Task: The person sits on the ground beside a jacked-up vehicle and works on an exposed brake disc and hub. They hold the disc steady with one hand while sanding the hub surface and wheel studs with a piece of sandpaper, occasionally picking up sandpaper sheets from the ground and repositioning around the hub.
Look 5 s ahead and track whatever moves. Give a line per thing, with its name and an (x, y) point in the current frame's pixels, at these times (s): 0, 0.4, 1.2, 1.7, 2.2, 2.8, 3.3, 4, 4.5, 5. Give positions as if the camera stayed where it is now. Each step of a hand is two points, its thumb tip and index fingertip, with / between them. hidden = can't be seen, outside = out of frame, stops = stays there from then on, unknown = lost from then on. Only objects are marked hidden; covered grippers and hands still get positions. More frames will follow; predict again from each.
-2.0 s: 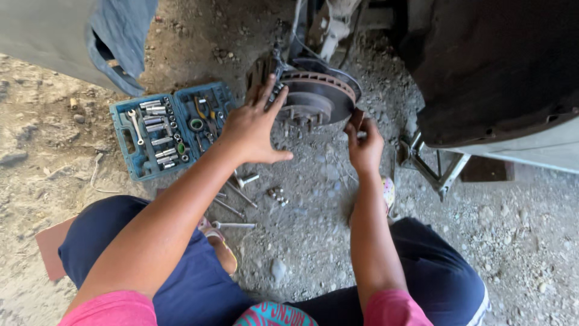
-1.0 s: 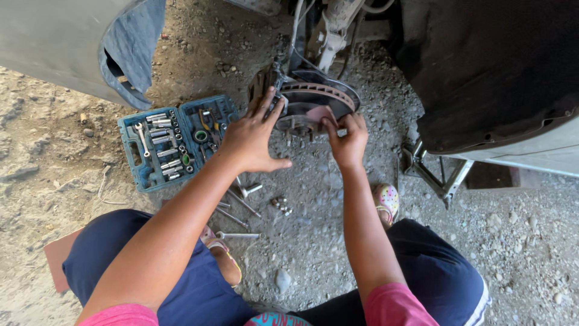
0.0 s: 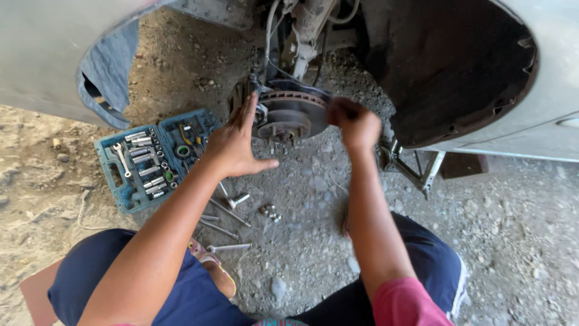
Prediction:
small reddish-brown piece of sandpaper: (337, 110) (316, 112) (300, 151) (310, 142) (309, 149) (311, 143) (309, 152) (319, 138) (327, 145) (310, 147)
left hand: (274, 165)/(248, 91) (271, 166)/(246, 93) (268, 158)/(243, 97) (272, 158)/(248, 95) (273, 162)/(248, 99) (274, 163)/(250, 99) stops
right hand: (338, 110)/(339, 104) (315, 119)/(319, 120) (305, 146)/(308, 141) (302, 138)/(308, 138) (304, 149)/(309, 145) (303, 144)/(310, 141) (305, 151)/(310, 148) (311, 136)/(319, 136) (321, 142)/(320, 140) (300, 141)/(302, 140)

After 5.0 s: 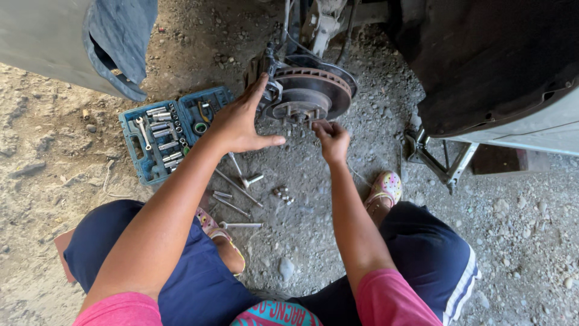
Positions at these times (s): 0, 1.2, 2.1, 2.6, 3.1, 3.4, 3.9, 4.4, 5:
small reddish-brown piece of sandpaper: (322, 126) (315, 140) (314, 128) (359, 114) (291, 132) (293, 124) (298, 125) (293, 141) (294, 125)
right hand: (312, 119)/(314, 118) (307, 137)/(309, 136) (304, 122)/(308, 124) (355, 106)/(351, 106) (283, 128)/(279, 120) (281, 113)/(281, 112) (285, 114)/(289, 112) (285, 137)/(284, 131) (284, 114)/(283, 112)

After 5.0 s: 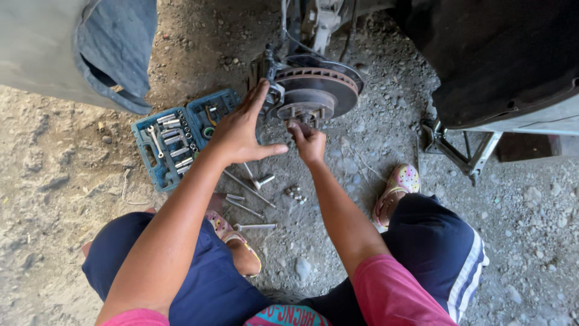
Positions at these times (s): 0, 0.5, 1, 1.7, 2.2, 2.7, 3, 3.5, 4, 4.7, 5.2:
small reddish-brown piece of sandpaper: (299, 128) (312, 134) (300, 134) (297, 128) (283, 134) (285, 131) (302, 146) (318, 151) (331, 133) (306, 121) (280, 140)
left hand: (284, 151)/(262, 79) (285, 156)/(261, 82) (281, 156)/(259, 83) (273, 144)/(252, 73) (272, 151)/(250, 81) (269, 148)/(247, 78) (270, 148)/(250, 77) (266, 150)/(246, 78) (260, 153)/(236, 79) (259, 155)/(236, 85) (272, 141)/(271, 150)
right hand: (288, 118)/(287, 115) (305, 121)/(306, 128) (288, 125)/(287, 124) (288, 114)/(286, 118) (274, 123)/(274, 122) (281, 116)/(280, 116) (292, 133)/(293, 139) (312, 135)/(313, 146) (320, 126)/(327, 127) (306, 123)/(314, 134) (289, 141)/(286, 158)

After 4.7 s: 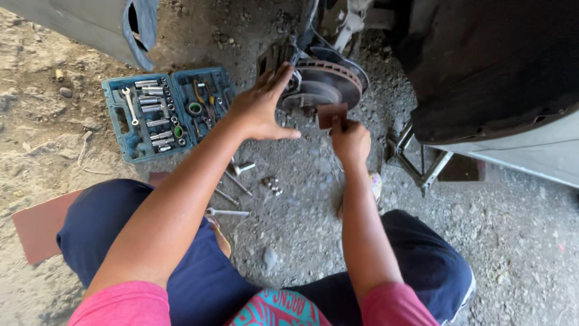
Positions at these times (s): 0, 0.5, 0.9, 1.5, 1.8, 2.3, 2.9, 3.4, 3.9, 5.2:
small reddish-brown piece of sandpaper: (331, 115) (308, 127) (317, 118) (291, 123) (313, 114) (286, 122) (308, 113) (280, 116) (302, 115) (318, 117)
left hand: (294, 137)/(288, 65) (303, 126)/(297, 135) (310, 108)/(309, 112) (279, 114)/(281, 121) (304, 102)/(302, 110) (276, 112)/(281, 116) (304, 108)/(302, 111) (270, 108)/(271, 114) (308, 114)/(304, 111) (316, 125)/(322, 111)
right hand: (333, 116)/(334, 128) (315, 130)/(308, 145) (323, 116)/(313, 129) (295, 119)/(292, 128) (320, 111)/(312, 118) (293, 119)/(291, 126) (318, 135)/(320, 137) (343, 164)/(344, 159) (352, 178)/(350, 169) (363, 191)/(362, 179)

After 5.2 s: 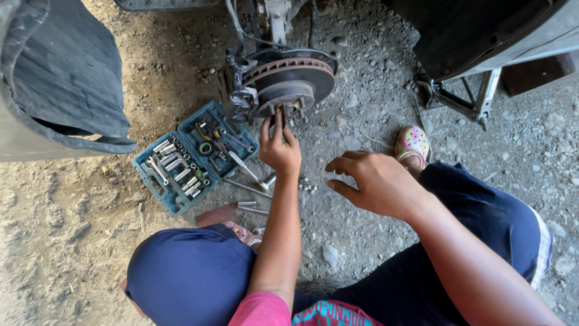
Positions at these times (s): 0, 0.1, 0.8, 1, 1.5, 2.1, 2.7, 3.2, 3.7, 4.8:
small reddish-brown piece of sandpaper: (280, 117) (283, 117) (285, 116) (280, 119) (288, 119) (275, 114) (286, 121) (277, 118) (287, 122) (261, 117)
left hand: (282, 125)/(279, 110) (283, 128)/(281, 108) (284, 130)/(282, 108) (278, 131)/(277, 111) (285, 132)/(286, 111) (273, 123)/(273, 112) (284, 127)/(285, 115) (277, 124)/(277, 116) (287, 129)/(289, 116) (266, 112)/(266, 109)
right hand: (331, 187)/(330, 172) (331, 189)/(330, 174) (317, 203)/(313, 183) (312, 210)/(309, 190) (323, 207)/(316, 185) (343, 203)/(336, 180) (332, 199)/(323, 175) (334, 204)/(324, 179) (334, 203)/(326, 176) (310, 183)/(309, 167)

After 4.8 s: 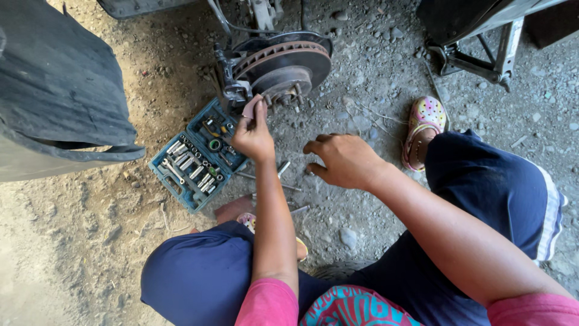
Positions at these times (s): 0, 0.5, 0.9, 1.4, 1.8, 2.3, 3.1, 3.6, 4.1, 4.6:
small reddish-brown piece of sandpaper: (254, 108) (258, 121) (252, 106) (258, 118) (252, 109) (268, 137) (263, 112) (270, 135) (257, 110) (263, 115)
left hand: (259, 102)/(258, 99) (261, 118)/(258, 114) (257, 101)/(254, 95) (262, 119)/(259, 120) (254, 103)/(254, 99) (270, 128)/(267, 128) (256, 103)/(257, 104) (265, 123)/(269, 125) (257, 110)/(258, 110) (253, 106)/(259, 107)

